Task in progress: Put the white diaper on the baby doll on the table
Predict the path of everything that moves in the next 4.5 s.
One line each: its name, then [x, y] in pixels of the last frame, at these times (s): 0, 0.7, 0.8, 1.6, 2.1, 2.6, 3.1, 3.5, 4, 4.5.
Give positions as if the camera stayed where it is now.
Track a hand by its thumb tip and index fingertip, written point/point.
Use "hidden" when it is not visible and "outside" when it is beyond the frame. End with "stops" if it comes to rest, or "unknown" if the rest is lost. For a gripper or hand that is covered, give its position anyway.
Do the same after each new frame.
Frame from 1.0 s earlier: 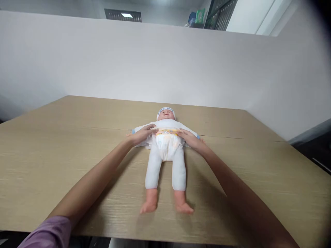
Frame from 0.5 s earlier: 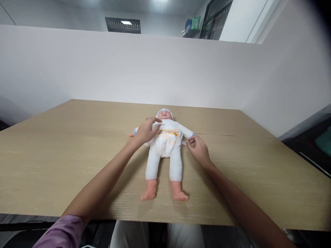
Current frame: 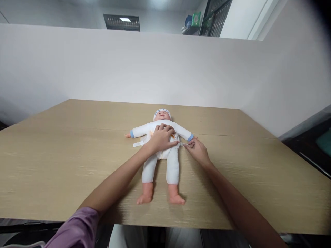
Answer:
white diaper: [163, 148] [163, 150] [163, 150] [162, 146] [159, 148] [159, 150] [161, 150] [160, 150] [157, 145] [162, 146]
left hand: [179, 143]/[176, 136] [179, 145]/[175, 136] [179, 144]/[175, 135] [154, 135]/[153, 131] [143, 145]/[138, 144] [140, 133]/[138, 140] [154, 129]/[151, 137] [153, 135]/[149, 134] [154, 150]/[154, 157] [161, 158]/[153, 158]
right hand: [185, 145]/[189, 145] [183, 136]/[186, 142] [180, 134]/[182, 140] [174, 147]/[170, 135] [154, 134]/[157, 135] [152, 138]/[156, 137] [151, 136]/[157, 137] [156, 135]/[160, 137] [155, 153]/[161, 156] [167, 159]/[169, 162]

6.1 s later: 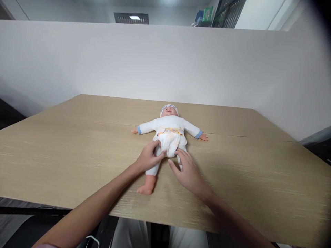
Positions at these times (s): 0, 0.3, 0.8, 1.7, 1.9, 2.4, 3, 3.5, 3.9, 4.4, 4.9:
baby doll in white clothes: [169, 137] [169, 137] [169, 137] [169, 137] [169, 137] [169, 137] [169, 137] [169, 137] [169, 138] [169, 142] outside
left hand: [165, 152]/[160, 151] [166, 151]/[160, 150] [162, 148]/[158, 146] [165, 148]/[166, 146] [164, 146]/[165, 147] [163, 144]/[165, 144] [161, 142]/[163, 147] [159, 144]/[160, 148] [149, 135]/[147, 130] [153, 131]/[147, 127] outside
right hand: [171, 160]/[171, 157] [174, 156]/[177, 153] [177, 152]/[179, 153] [176, 152]/[177, 154] [176, 151]/[177, 153] [177, 149]/[179, 152] [178, 148]/[179, 152] [180, 154]/[178, 151] [193, 144]/[194, 135] [187, 136]/[189, 131] [219, 209]/[211, 194]

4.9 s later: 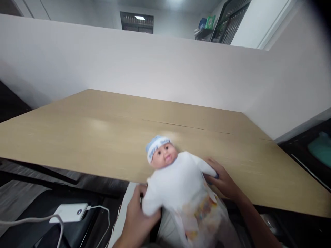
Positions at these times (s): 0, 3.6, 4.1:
baby doll in white clothes: [189, 200] outside outside
white diaper: [203, 219] outside outside
left hand: [155, 207]/[147, 199] outside outside/[170, 236]
right hand: [202, 173]/[197, 167] outside outside

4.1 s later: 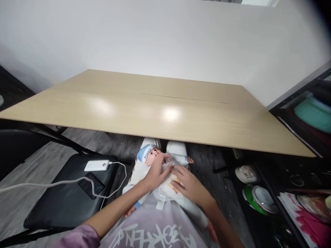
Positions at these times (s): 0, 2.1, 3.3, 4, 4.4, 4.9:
baby doll in white clothes: [168, 179] [164, 177] [168, 158] [174, 143] [170, 125] [173, 104]
left hand: [171, 165]/[172, 160] [188, 203]/[189, 184] unknown
right hand: [174, 182]/[170, 175] [189, 153]/[187, 155] [184, 141]/[180, 129] [197, 132]/[197, 129] [191, 119]/[193, 118] [190, 102]/[191, 100]

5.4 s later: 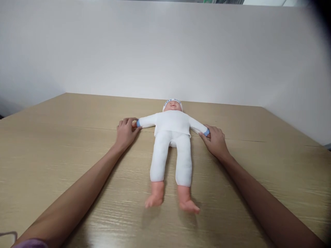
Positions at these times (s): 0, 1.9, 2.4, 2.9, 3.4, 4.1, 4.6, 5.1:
baby doll in white clothes: [173, 135] [174, 142] [174, 142] [174, 142] [174, 142] [176, 143] [174, 125] [171, 122]
white diaper: hidden hidden outside outside outside outside [176, 211] [174, 190]

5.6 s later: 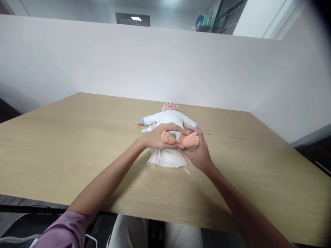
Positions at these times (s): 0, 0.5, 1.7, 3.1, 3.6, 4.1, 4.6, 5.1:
baby doll in white clothes: [172, 125] [170, 128] [169, 128] [170, 142] stops
white diaper: [169, 158] [169, 158] [169, 158] [168, 144] [169, 148] [168, 151] stops
left hand: [182, 149]/[189, 135] [150, 162]/[159, 151] [161, 164]/[162, 151] [165, 126]/[159, 132] [185, 139]/[182, 134] [184, 141]/[181, 134] [185, 145]/[181, 134] [183, 143]/[181, 134]
right hand: [181, 146]/[188, 130] [193, 158]/[182, 154] [180, 169]/[178, 150] [186, 134]/[185, 136] [191, 145]/[195, 146] [190, 148]/[195, 150] [184, 135]/[186, 141] [184, 139]/[181, 137]

